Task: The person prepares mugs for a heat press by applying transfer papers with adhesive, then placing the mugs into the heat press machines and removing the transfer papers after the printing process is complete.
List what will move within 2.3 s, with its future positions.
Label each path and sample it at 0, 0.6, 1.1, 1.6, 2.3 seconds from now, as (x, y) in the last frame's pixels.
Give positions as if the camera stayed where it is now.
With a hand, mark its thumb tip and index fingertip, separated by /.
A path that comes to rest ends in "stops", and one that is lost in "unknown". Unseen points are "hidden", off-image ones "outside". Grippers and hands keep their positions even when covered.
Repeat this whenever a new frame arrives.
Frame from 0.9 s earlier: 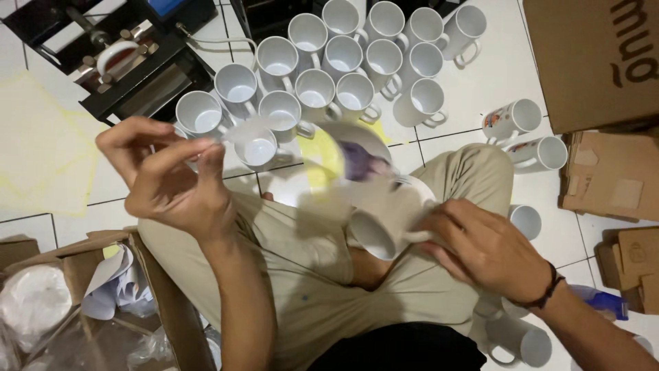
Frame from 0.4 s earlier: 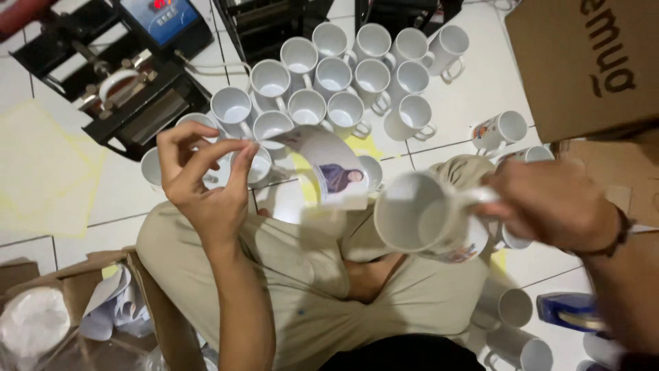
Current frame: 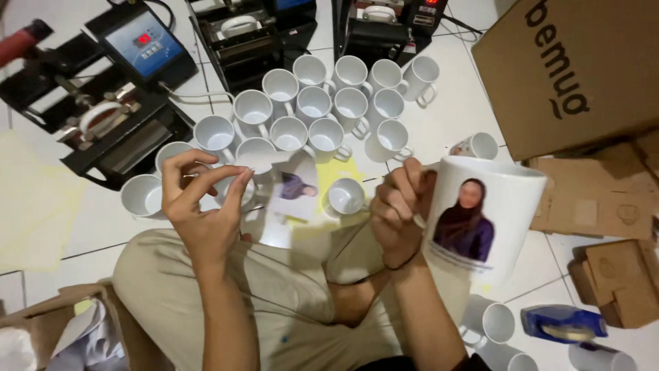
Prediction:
white mug with printed portrait: (482, 214) (499, 214) (537, 194) (571, 246) (527, 246)
curled transfer paper with portrait: (284, 182) (296, 180) (360, 179) (547, 208) (547, 215)
left hand: (249, 170)/(242, 174) (262, 167)/(254, 170) (333, 176)/(324, 178) (532, 186)/(513, 180) (541, 207)/(530, 197)
right hand: (439, 182)/(425, 196) (449, 182)/(436, 200) (597, 213)/(584, 233) (574, 268)/(576, 281) (544, 262)/(549, 266)

